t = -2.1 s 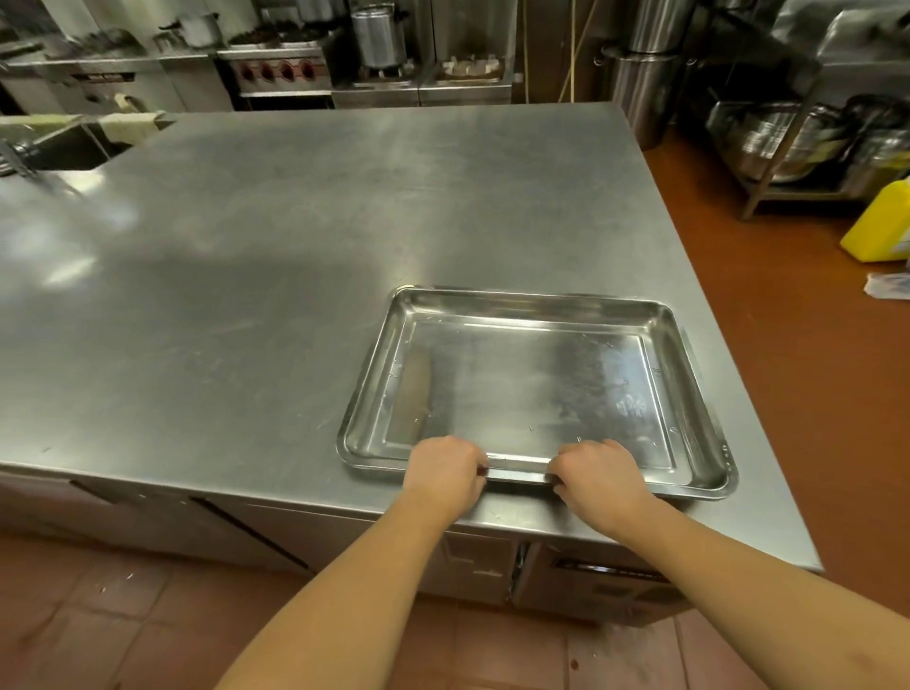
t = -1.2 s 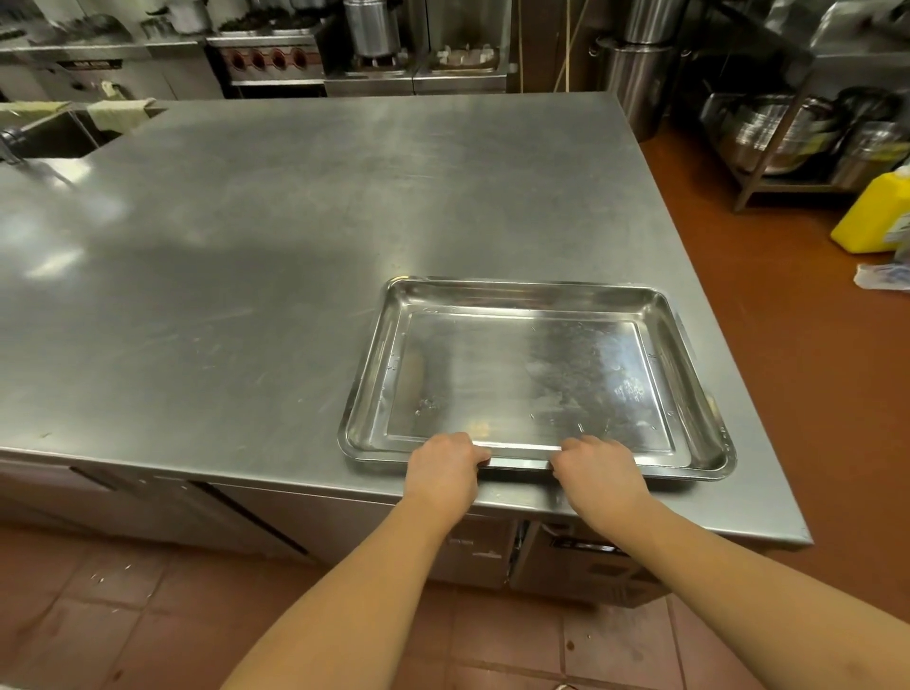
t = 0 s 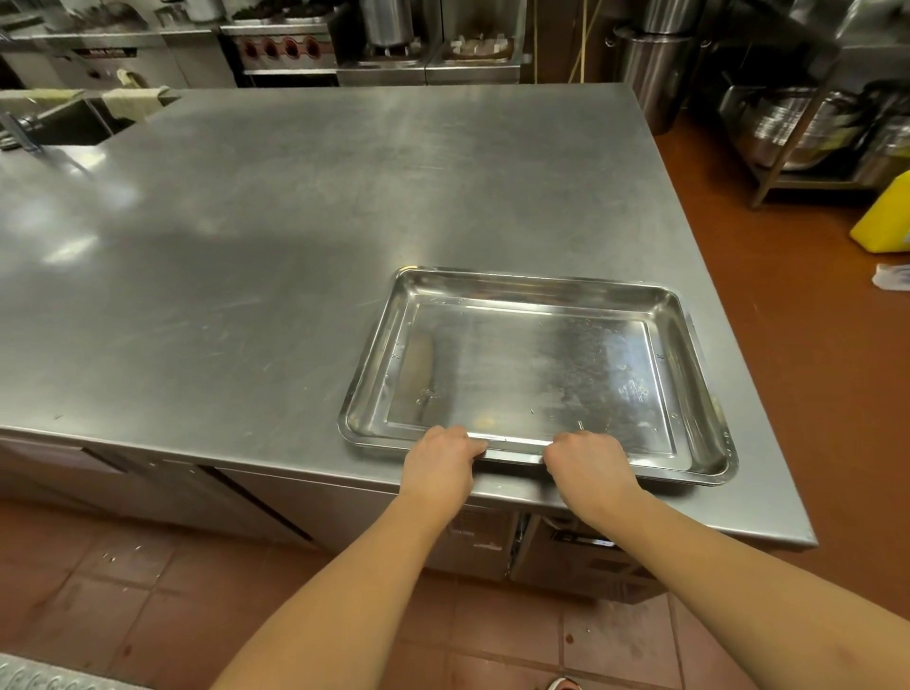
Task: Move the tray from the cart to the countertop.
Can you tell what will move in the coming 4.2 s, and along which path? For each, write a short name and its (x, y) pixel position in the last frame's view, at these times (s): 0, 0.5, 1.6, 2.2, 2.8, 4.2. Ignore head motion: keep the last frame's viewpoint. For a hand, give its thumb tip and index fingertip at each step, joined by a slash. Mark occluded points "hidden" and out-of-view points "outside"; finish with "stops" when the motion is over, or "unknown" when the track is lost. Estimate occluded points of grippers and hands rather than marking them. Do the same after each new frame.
left hand: (459, 453)/(482, 447) (458, 453)/(479, 446) (433, 405)/(416, 381) (65, 601)/(78, 573) unknown
right hand: (581, 459)/(561, 462) (568, 455)/(561, 463) (472, 401)/(491, 398) (101, 557)/(131, 563) outside outside

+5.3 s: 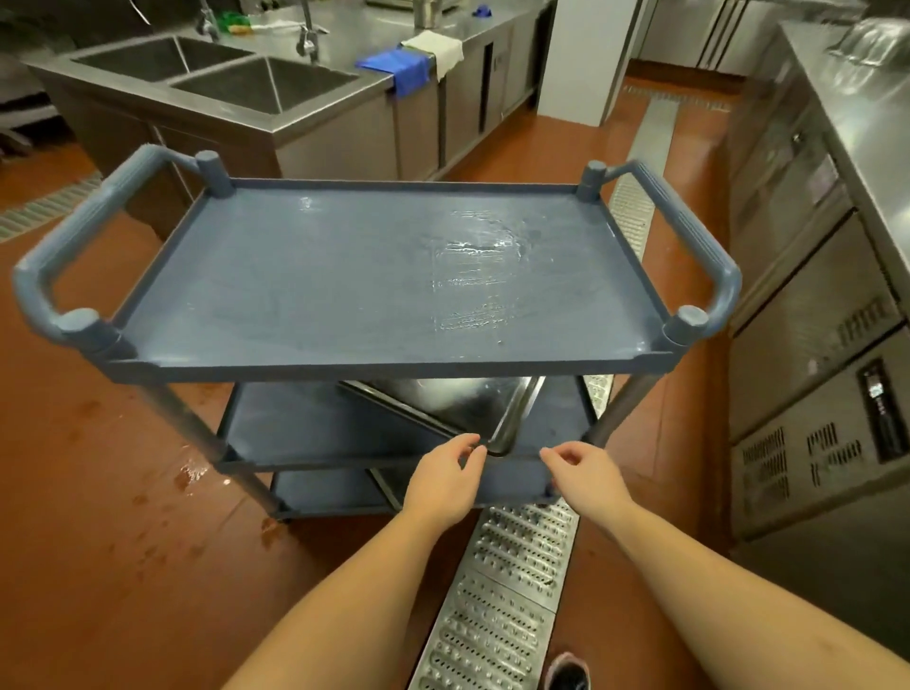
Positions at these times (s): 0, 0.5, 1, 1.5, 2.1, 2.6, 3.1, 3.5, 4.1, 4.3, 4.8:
stainless steel tray: (462, 401) (462, 401) (472, 417) (449, 421) (441, 418) (437, 420) (433, 423) (432, 432) (473, 576) outside outside
left hand: (482, 445)/(478, 429) (490, 424)/(484, 417) (464, 435)/(458, 430) (419, 468)/(412, 464) (415, 468)/(422, 472) (413, 464)/(412, 465) (384, 491)/(382, 486) (357, 512)/(354, 506) outside outside outside
right hand: (543, 448)/(544, 470) (514, 441)/(509, 438) (499, 449)/(499, 454) (438, 481)/(438, 485) (414, 483)/(412, 482) (477, 426)/(474, 445) (456, 454)/(461, 449) (449, 485)/(455, 480) outside/(484, 681) outside outside

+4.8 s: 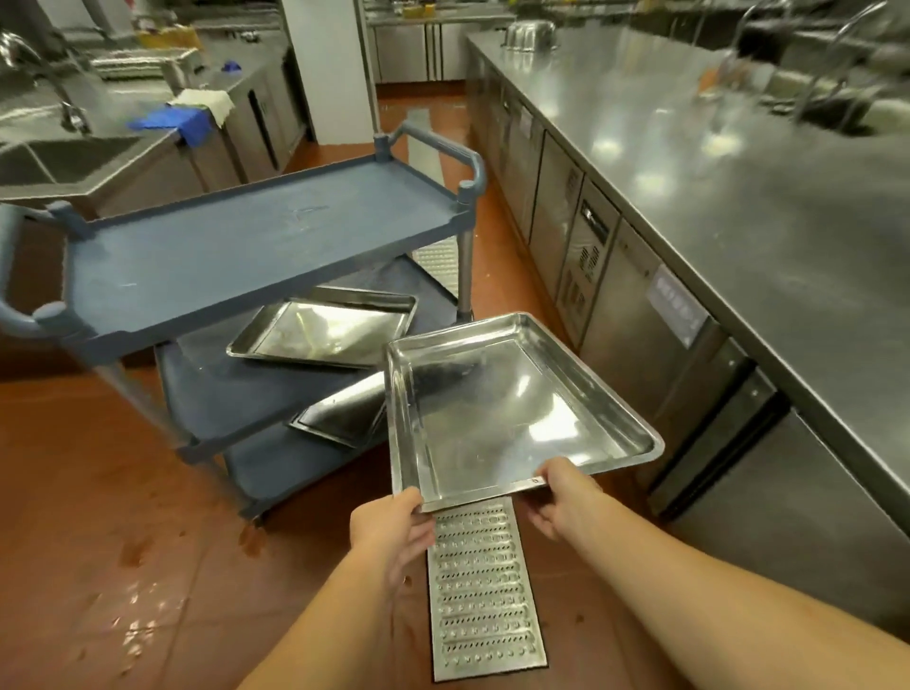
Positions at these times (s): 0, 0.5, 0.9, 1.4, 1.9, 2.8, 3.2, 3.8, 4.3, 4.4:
stainless steel tray: (505, 408) (723, 375) outside outside outside outside outside outside outside outside
left hand: (423, 502)/(422, 501) (583, 459)/(573, 452) (841, 497)/(835, 492) outside outside outside outside outside outside outside
right hand: (528, 479)/(533, 474) (739, 491)/(737, 477) outside outside outside outside outside outside unknown

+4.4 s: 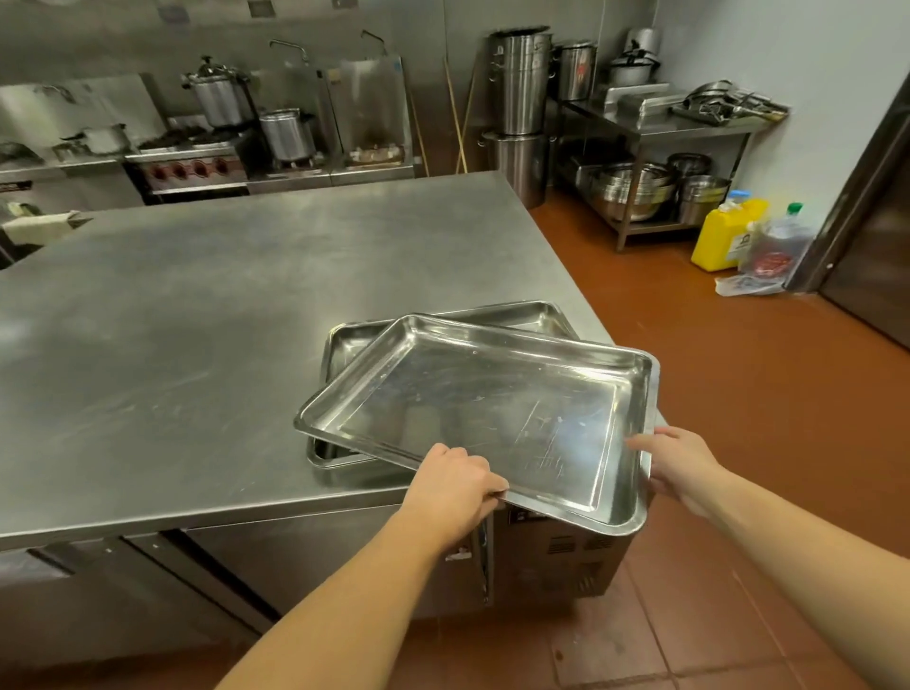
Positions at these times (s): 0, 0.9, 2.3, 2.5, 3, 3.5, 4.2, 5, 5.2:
stainless steel tray: (491, 413) (474, 366) (439, 354) (438, 350) (439, 353) (442, 361) stops
left hand: (500, 486)/(496, 488) (496, 426)/(494, 416) (377, 421)/(380, 427) (375, 416)/(379, 421) (375, 425)/(379, 431) (380, 437)/(380, 444) (376, 431)/(379, 437) (382, 436)/(379, 442) (383, 437)/(380, 443)
right hand: (627, 446)/(633, 440) (511, 431)/(511, 418) (542, 406)/(548, 405) (522, 406)/(522, 399) (525, 403)/(526, 403) (532, 410)/(533, 413) stops

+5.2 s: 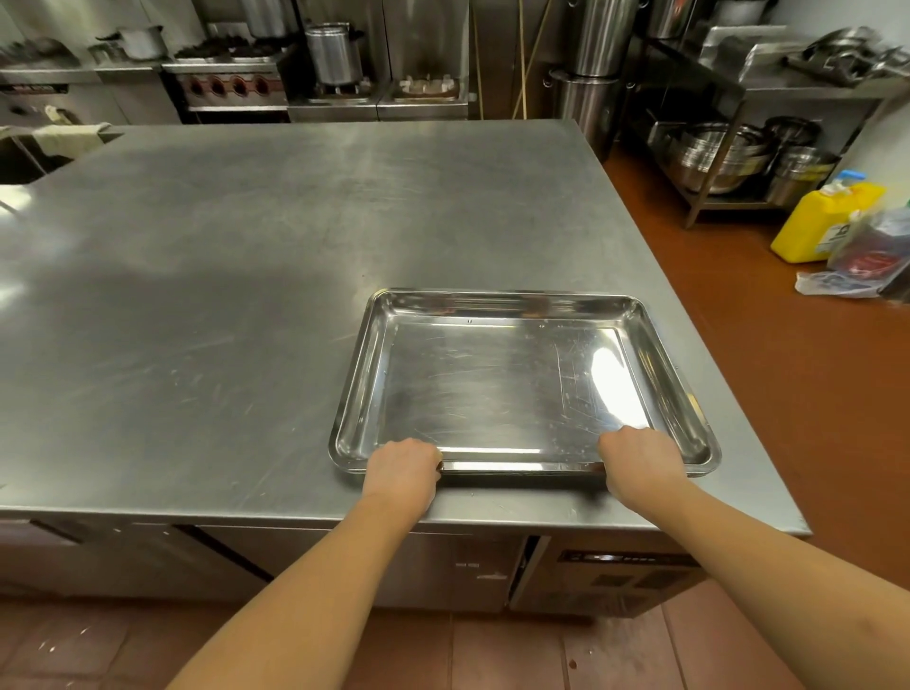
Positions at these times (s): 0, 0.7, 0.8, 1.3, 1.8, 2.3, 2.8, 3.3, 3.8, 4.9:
stainless steel tray: (516, 380) (517, 382) (518, 383) (516, 411) (516, 411) hidden hidden hidden hidden hidden
left hand: (431, 459)/(426, 463) (430, 462)/(426, 466) (431, 463)/(426, 466) (427, 449)/(398, 406) outside unknown
right hand: (626, 456)/(615, 451) (621, 463)/(615, 457) (619, 467)/(615, 461) (465, 448)/(479, 386) outside/(229, 614) unknown

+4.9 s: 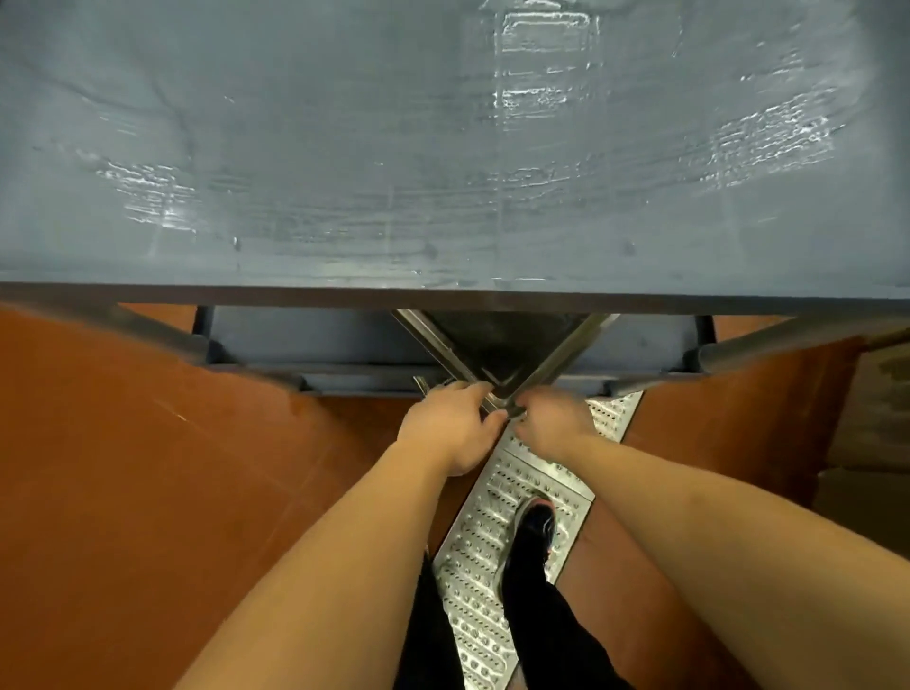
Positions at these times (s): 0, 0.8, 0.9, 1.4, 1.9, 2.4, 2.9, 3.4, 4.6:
stainless steel tray: (505, 349) (514, 357) (523, 357) (571, 358) (525, 351) (529, 349) (546, 396) (642, 613) hidden
left hand: (503, 405)/(492, 376) (456, 427)/(451, 396) (454, 407)/(461, 378) (507, 364)/(513, 363) (552, 387)/(552, 384) (455, 377)/(462, 367) (441, 401)/(462, 398) outside/(600, 682) unknown
right hand: (515, 417)/(515, 408) (531, 420)/(529, 426) (550, 423)/(544, 427) (689, 434)/(678, 440) (587, 416)/(594, 408) (594, 383)/(598, 391) (649, 465)/(636, 476) outside unknown

